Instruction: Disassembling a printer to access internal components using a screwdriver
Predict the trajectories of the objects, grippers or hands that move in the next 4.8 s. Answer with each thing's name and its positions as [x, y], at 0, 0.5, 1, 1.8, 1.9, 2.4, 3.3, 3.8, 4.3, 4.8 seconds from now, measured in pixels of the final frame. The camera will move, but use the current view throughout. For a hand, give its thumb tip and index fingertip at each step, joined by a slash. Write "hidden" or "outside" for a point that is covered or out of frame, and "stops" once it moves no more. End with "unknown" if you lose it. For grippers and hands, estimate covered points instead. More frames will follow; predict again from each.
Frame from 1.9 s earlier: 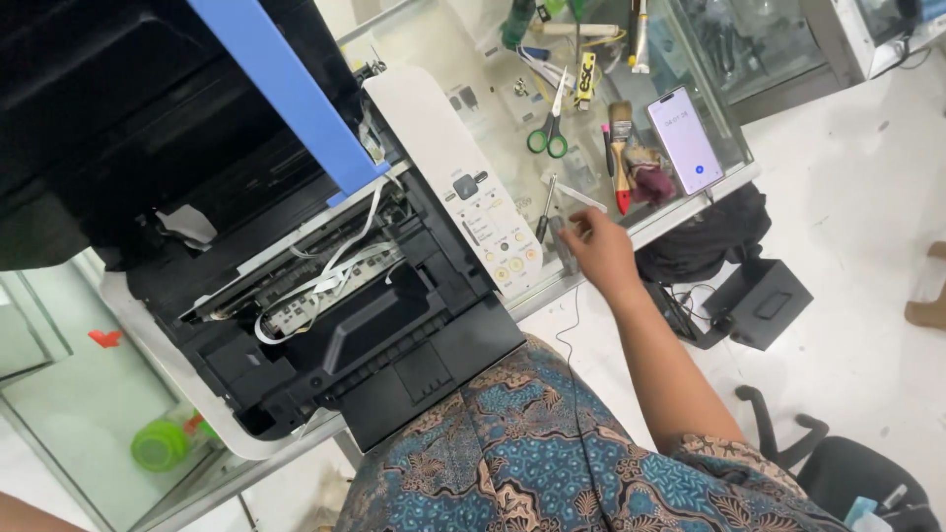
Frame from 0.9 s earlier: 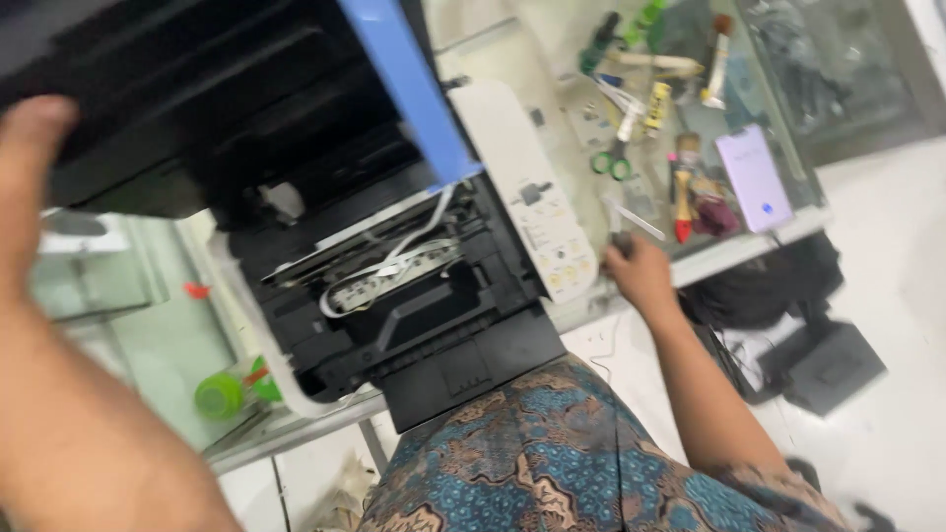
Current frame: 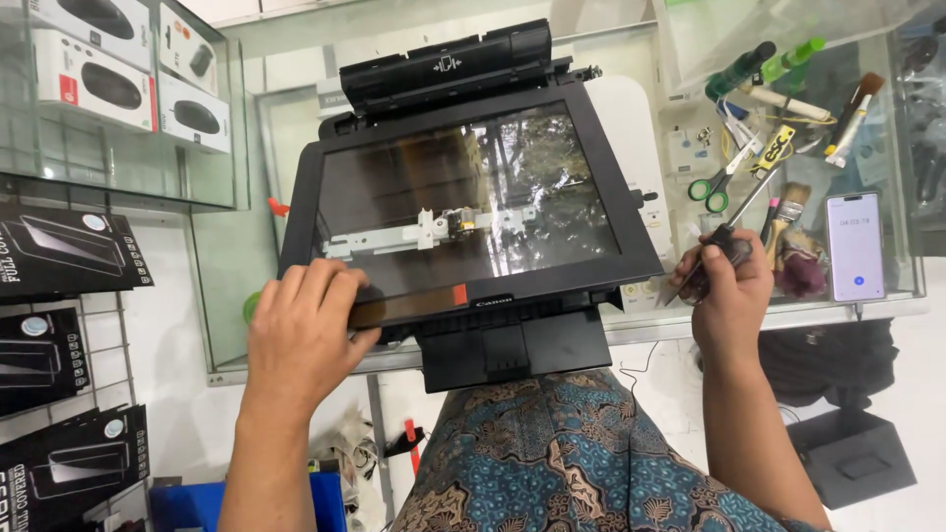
black printer scanner unit with glass: [461, 207] [447, 223] [447, 223] [447, 223] [447, 223] [447, 223] [451, 250] [442, 161] [407, 3] outside
screwdriver shaft with black collar: [720, 241] [674, 355] [601, 347] [461, 331] [467, 320] [501, 320] [276, 346] [176, 233] outside [95, 21]
clear screwdriver handle: [738, 253] [698, 361] [690, 303] [673, 236] [665, 241] [598, 324] [345, 413] [268, 316] [195, 164] [205, 137]
left hand: [368, 325]/[357, 285] [518, 423]/[527, 357] [450, 314]/[478, 309] [462, 344]/[453, 322] [466, 339]/[452, 316] [515, 355]/[513, 331] [272, 343]/[296, 318] [176, 235]/[185, 194] [60, 11]/outside [63, 19]/outside
right hand: [711, 247]/[719, 244] [647, 374]/[655, 343] [663, 319]/[649, 300] [716, 243]/[694, 198] [704, 248]/[681, 203] [619, 332]/[633, 289] [591, 295]/[578, 234] [586, 187]/[598, 74] [572, 18]/[593, 37] outside

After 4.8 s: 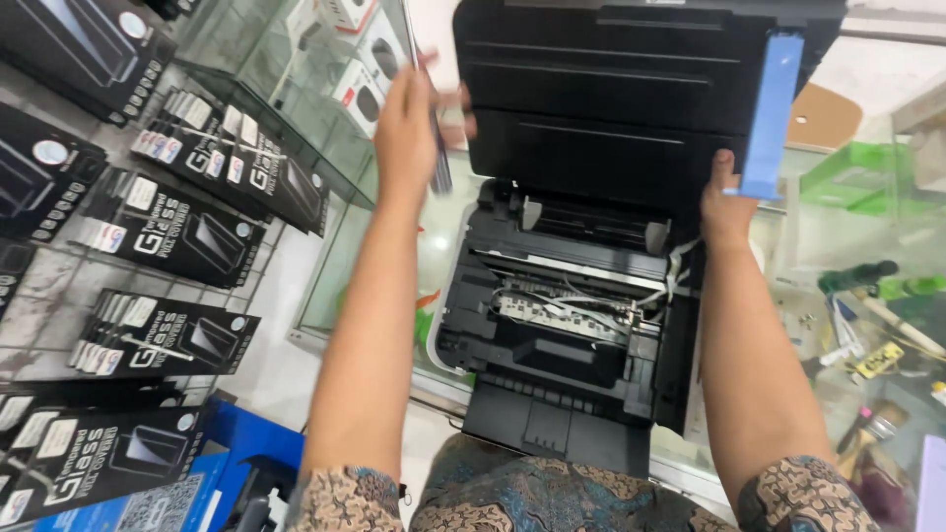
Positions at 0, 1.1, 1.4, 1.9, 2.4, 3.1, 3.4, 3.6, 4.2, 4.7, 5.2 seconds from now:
screwdriver shaft with black collar: [424, 81] [499, 215] [498, 214] [495, 214] [488, 224] [487, 221] [490, 227] [490, 220] [498, 213] [498, 228] [501, 228]
left hand: [416, 76]/[437, 57] [493, 244]/[493, 214] [492, 248]/[496, 215] [488, 248]/[497, 213] [501, 244]/[472, 232] [487, 235]/[469, 241] [502, 239]/[469, 234] [489, 226]/[478, 249] [504, 215]/[484, 241] [525, 235]/[477, 240] [522, 237]/[494, 250]
right hand: [726, 148]/[724, 171] [713, 131]/[719, 136] [713, 132]/[720, 131] [715, 131]/[716, 142] [715, 135]/[715, 142] [711, 133]/[714, 133] [712, 132]/[714, 144] stops

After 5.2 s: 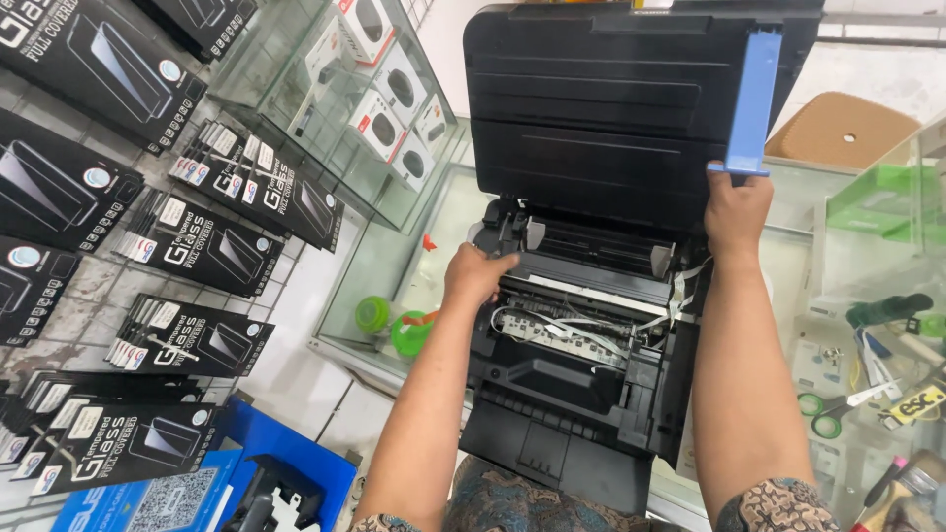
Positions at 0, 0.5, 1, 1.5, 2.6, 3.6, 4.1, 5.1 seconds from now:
black printer scanner unit with glass: [618, 115] [615, 117] [615, 118] [615, 116] [595, 121] [597, 125] [593, 136] [597, 141]
screwdriver shaft with black collar: [497, 248] [492, 252] [493, 249] [493, 247] [473, 266] [653, 299] [697, 299] [689, 307]
left hand: [518, 258]/[489, 270] [505, 264]/[493, 274] [500, 261]/[489, 275] [494, 256]/[493, 280] [482, 277]/[480, 288] [658, 315]/[661, 290] [698, 310]/[695, 274] [693, 322]/[683, 299]
right hand: [716, 159]/[716, 172] [713, 160]/[720, 167] [712, 164]/[719, 164] [714, 163]/[720, 168] [694, 172]/[711, 154] [713, 157]/[719, 155] [721, 158]/[724, 145] [720, 156]/[722, 141]

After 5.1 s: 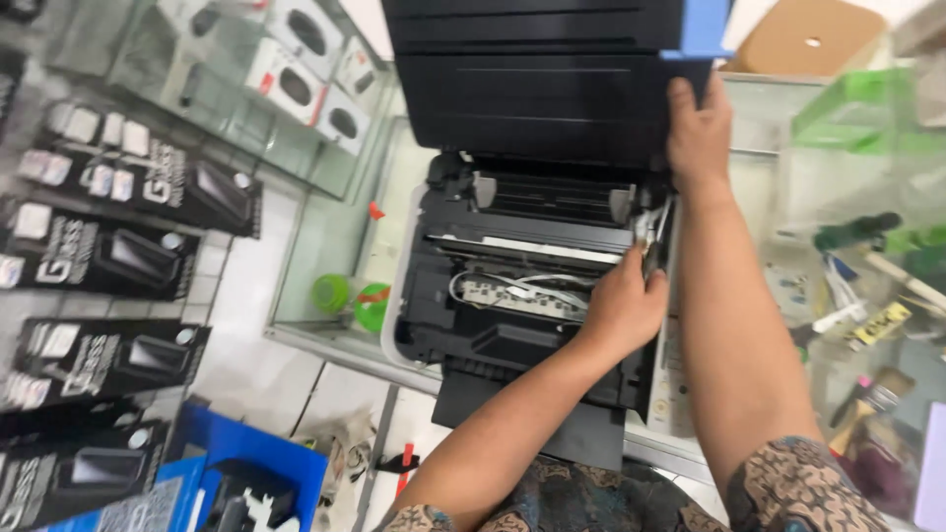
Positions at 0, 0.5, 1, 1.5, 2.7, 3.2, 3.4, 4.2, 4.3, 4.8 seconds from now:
black printer scanner unit with glass: [540, 74] [550, 70] [560, 49] [558, 46] [562, 48] [565, 53] [565, 51] [569, 49] [571, 50] [570, 34]
screwdriver shaft with black collar: [652, 254] [382, 135] [398, 118] [437, 156] [426, 166] [439, 163] [439, 164] [425, 172] [413, 186] [446, 205]
left hand: [656, 272]/[646, 246] [401, 117]/[387, 111] [411, 101]/[421, 116] [466, 163]/[443, 164] [448, 180]/[427, 172] [448, 180]/[427, 189] [447, 180]/[424, 188] [434, 173]/[410, 182] [417, 195]/[409, 191] [459, 213]/[462, 179]
right hand: [677, 78]/[680, 59] [683, 77]/[684, 70] [692, 86]/[699, 64] [685, 81]/[682, 78] [689, 75]/[685, 68] stops

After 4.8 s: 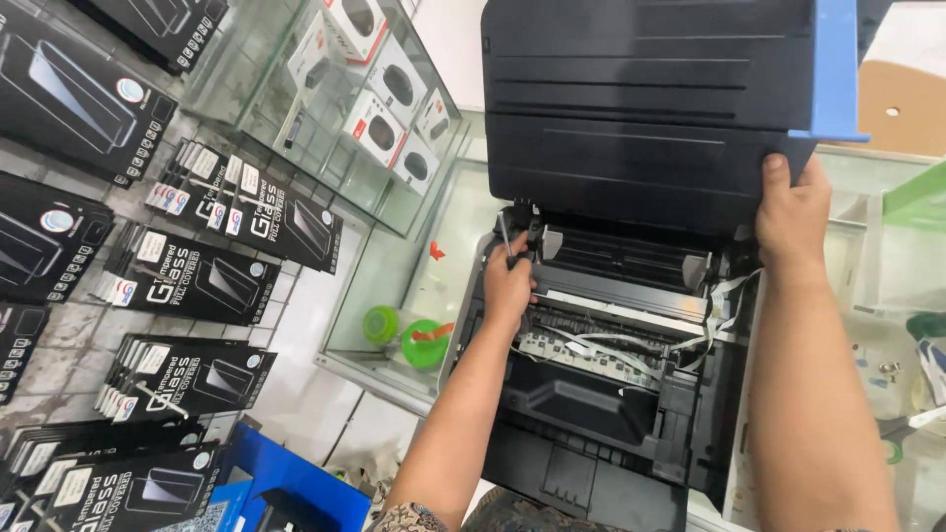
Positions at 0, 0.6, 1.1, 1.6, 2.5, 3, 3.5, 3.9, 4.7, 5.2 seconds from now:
black printer scanner unit with glass: [650, 106] [649, 109] [633, 113] [619, 113] [590, 114] [634, 119] [623, 98] [638, 95] [696, 98] [685, 109]
screwdriver shaft with black collar: [510, 257] [514, 262] [507, 261] [509, 263] [463, 197] [459, 192] [466, 181] [464, 181] [483, 234] [484, 231]
left hand: [524, 267]/[527, 233] [527, 273]/[529, 233] [521, 274]/[525, 232] [521, 276]/[528, 236] [485, 190]/[481, 173] [485, 195]/[473, 168] [496, 185]/[477, 164] [492, 186]/[479, 165] [478, 244]/[492, 230] [479, 242]/[491, 236]
right hand: [775, 153]/[770, 148] [776, 154]/[770, 144] [776, 153]/[780, 184] [762, 143]/[772, 125] [733, 140]/[748, 121] [799, 164]/[791, 191] [774, 97]/[787, 75] [861, 126]/[855, 118] [839, 174]/[865, 145] [856, 184]/[863, 165]

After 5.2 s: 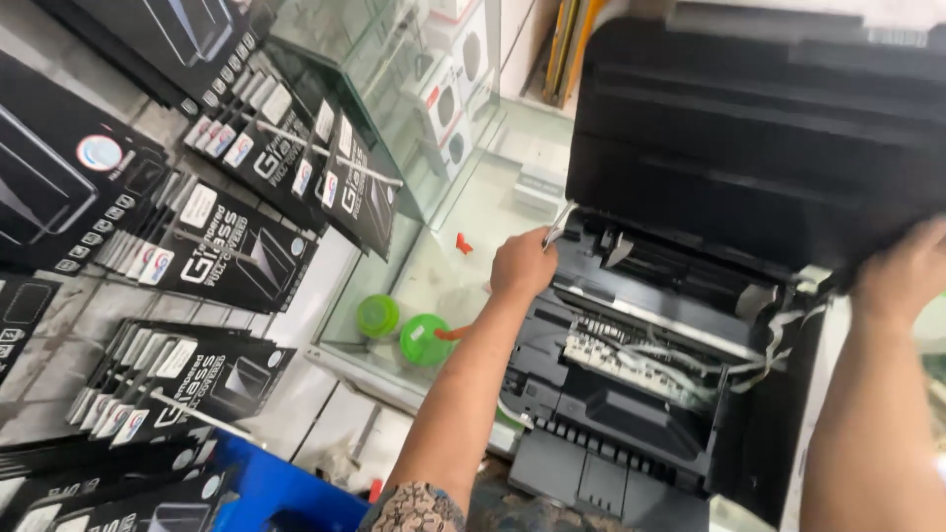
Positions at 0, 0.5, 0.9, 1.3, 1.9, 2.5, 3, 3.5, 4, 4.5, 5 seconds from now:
black printer scanner unit with glass: [757, 145] [764, 115] [788, 145] [782, 138] [789, 149] [823, 218] [848, 292] [792, 332] [758, 335] [755, 383] [765, 405]
screwdriver shaft with black collar: [551, 235] [555, 235] [553, 232] [554, 231] [555, 236] [550, 232] [547, 235] [537, 222] [538, 272] [496, 285] [507, 390]
left hand: [547, 247]/[555, 241] [549, 248]/[557, 252] [561, 243]/[568, 217] [554, 245]/[572, 215] [559, 247]/[568, 232] [558, 243]/[567, 226] [555, 246]/[567, 228] [551, 217]/[557, 222] [532, 222]/[573, 250] [505, 317]/[530, 250] [529, 420]/[525, 315]
right hand: [911, 243]/[923, 227] [930, 205]/outside [940, 211]/[919, 263] [923, 213]/[901, 253] [938, 194]/[904, 242] [874, 321]/[871, 334] outside [899, 477]/[885, 460] [894, 502]/[918, 461] outside outside/[933, 400]

